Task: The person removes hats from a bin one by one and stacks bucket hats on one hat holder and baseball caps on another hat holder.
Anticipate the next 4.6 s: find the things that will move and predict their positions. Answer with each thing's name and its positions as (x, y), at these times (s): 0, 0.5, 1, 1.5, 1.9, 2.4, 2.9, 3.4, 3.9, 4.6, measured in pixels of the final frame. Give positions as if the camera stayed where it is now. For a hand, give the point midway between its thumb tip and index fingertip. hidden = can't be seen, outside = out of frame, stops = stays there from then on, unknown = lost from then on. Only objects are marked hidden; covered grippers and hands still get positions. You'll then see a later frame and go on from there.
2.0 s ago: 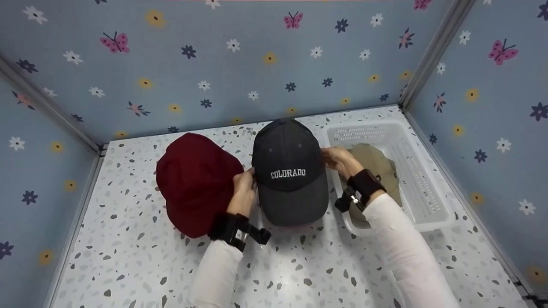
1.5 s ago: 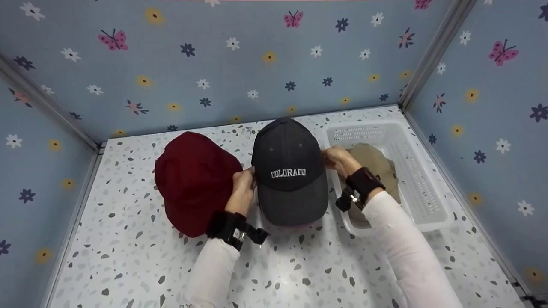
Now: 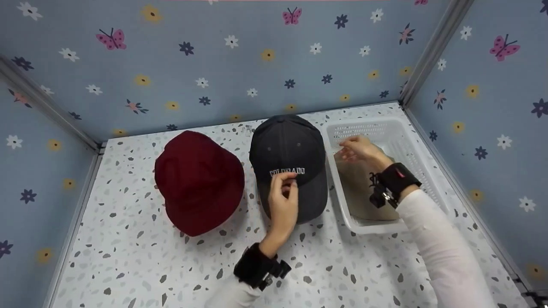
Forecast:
tan baseball cap with black letter: (364, 182) (364, 182) (364, 182) (362, 179) (364, 181) (364, 180) (363, 177) (365, 166) (364, 156) (358, 154)
left hand: (289, 175) (338, 195) (345, 202) (343, 206) (344, 207) (344, 207) (344, 208) (343, 209) (338, 203) (336, 193)
right hand: (334, 142) (358, 140) (371, 139) (371, 142) (369, 151) (369, 154) (373, 149) (382, 140) (395, 132) (406, 133)

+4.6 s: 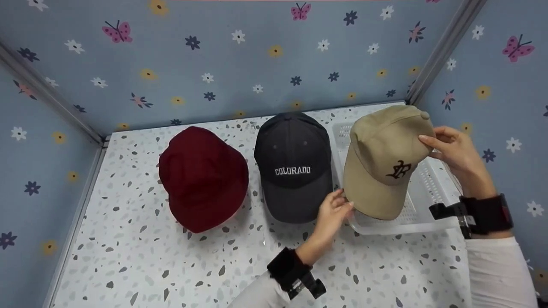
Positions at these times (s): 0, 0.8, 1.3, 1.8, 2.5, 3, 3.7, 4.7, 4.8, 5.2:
tan baseball cap with black letter: (386, 160) (373, 171) (368, 167) (356, 155) (333, 144) (326, 142) (326, 138) (317, 131) (315, 128) (304, 121)
left hand: (341, 193) (334, 196) (327, 193) (315, 185) (296, 180) (290, 179) (273, 153) (256, 91) (255, 88) (247, 86)
right hand: (414, 133) (404, 137) (405, 131) (406, 135) (370, 160) (358, 169) (358, 164) (350, 156) (348, 155) (336, 149)

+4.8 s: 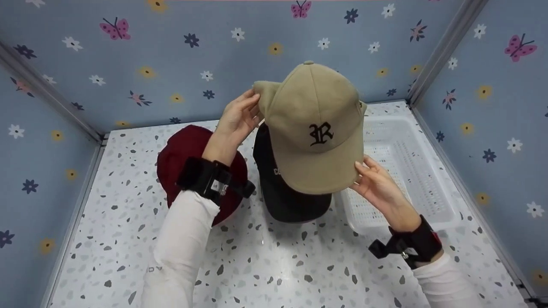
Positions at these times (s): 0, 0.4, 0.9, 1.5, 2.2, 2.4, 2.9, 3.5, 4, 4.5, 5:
tan baseball cap with black letter: (313, 127) (303, 121) (296, 125) (295, 141) (294, 153) (293, 155) (293, 160) (293, 165) stops
left hand: (254, 87) (246, 85) (245, 95) (247, 113) (249, 129) (250, 132) (252, 142) (252, 148) stops
right hand: (347, 154) (335, 148) (328, 152) (327, 166) (325, 176) (323, 180) (321, 186) (319, 191) (327, 152) (322, 144) (320, 144)

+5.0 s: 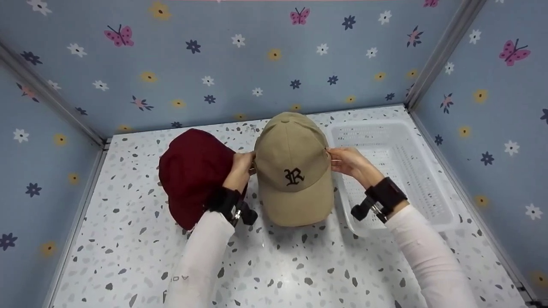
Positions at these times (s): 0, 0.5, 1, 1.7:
right hand: (320, 147) (317, 129) (321, 134) (321, 139)

